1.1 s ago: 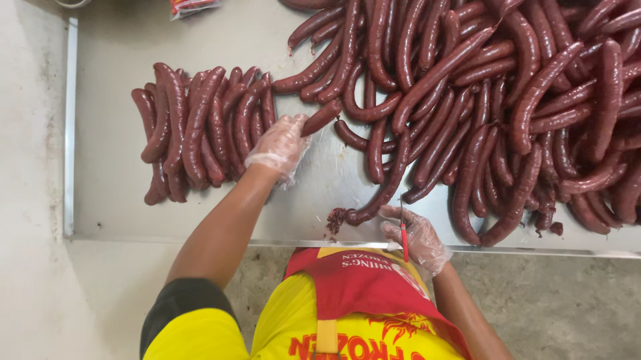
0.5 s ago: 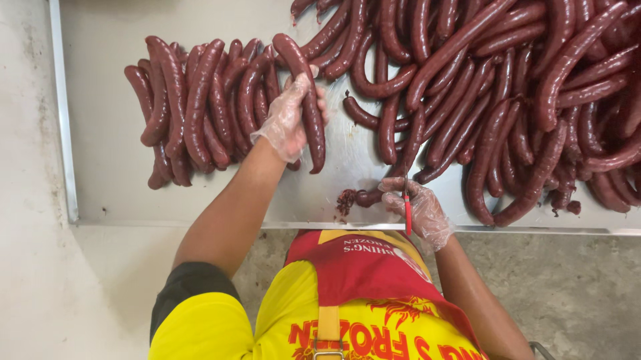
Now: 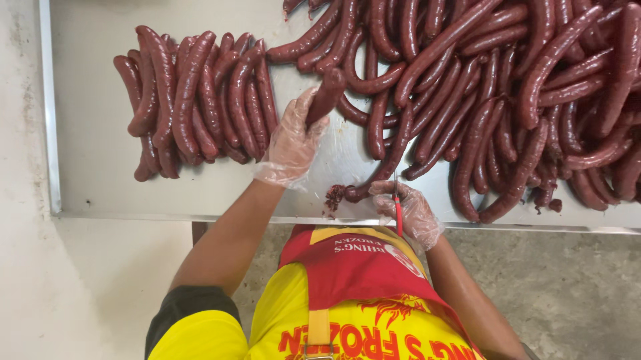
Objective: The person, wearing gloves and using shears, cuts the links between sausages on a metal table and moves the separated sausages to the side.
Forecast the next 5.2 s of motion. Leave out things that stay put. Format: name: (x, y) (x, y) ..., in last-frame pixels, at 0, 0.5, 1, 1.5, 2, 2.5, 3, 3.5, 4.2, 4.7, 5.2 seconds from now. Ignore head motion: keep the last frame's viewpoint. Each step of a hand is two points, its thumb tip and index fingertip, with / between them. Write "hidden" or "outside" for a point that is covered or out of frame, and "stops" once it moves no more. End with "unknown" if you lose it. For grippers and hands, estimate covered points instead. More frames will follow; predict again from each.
red-handled shears: (398, 208) (376, 163) (352, 182) (363, 177) (383, 180) (388, 170) (381, 163) (345, 167) (385, 213) (423, 224) (434, 225)
dark red sausage: (320, 105) (313, 157) (300, 194) (303, 204) (299, 195) (261, 110) (277, 129) (303, 205) (263, 182) (287, 97) (287, 97)
curved dark red sausage: (237, 97) (237, 97) (237, 97) (237, 97) (237, 97) (255, 57) (265, 78) (303, 159) (255, 118) (260, 98) (260, 98)
left hand: (327, 119)/(315, 87) (323, 166)/(326, 133) (309, 199)/(310, 174) (315, 208)/(308, 186) (311, 199)/(301, 177) (253, 77)/(243, 70) (279, 103)/(266, 75) (312, 188)/(314, 151) (267, 154)/(241, 128) (302, 140)/(305, 131) (373, 188)/(382, 182)
right hand: (378, 202)/(377, 189) (361, 162)/(369, 142) (342, 186)/(346, 182) (343, 181)/(348, 181) (361, 178)/(360, 178) (367, 169)/(362, 168) (358, 163)/(356, 157) (330, 169)/(339, 155) (365, 209)/(359, 209) (406, 216)/(395, 210) (420, 212)/(407, 204)

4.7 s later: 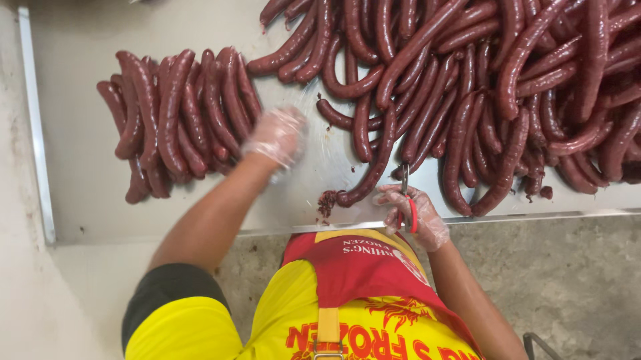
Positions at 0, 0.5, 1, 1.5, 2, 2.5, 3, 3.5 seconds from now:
red-handled shears: (409, 203) (419, 203) (442, 192) (433, 182) (439, 171) (412, 165) (351, 140) (325, 136)
dark red sausage: hidden hidden outside outside outside outside (273, 116) (273, 160)
dark red sausage: (322, 35) (322, 35) (322, 35) outside outside outside (276, 85) (260, 145)
linked dark red sausage: hidden hidden hidden hidden outside outside (369, 21) (343, 64)
linked dark red sausage: hidden hidden hidden hidden hidden outside outside (268, 29)
left hand: (286, 130)/(288, 121) (360, 173)/(368, 168) (332, 54)/(337, 55) (331, 9)/outside outside outside (266, 106)/(269, 86) (276, 155)/(284, 141)
right hand: (391, 196)/(381, 192) (404, 190)/(392, 185) (429, 176)/(418, 172) (421, 166)/(411, 163) (425, 158)/(415, 153) (393, 152)/(391, 152) (332, 140)/(326, 153) (311, 141)/(307, 156)

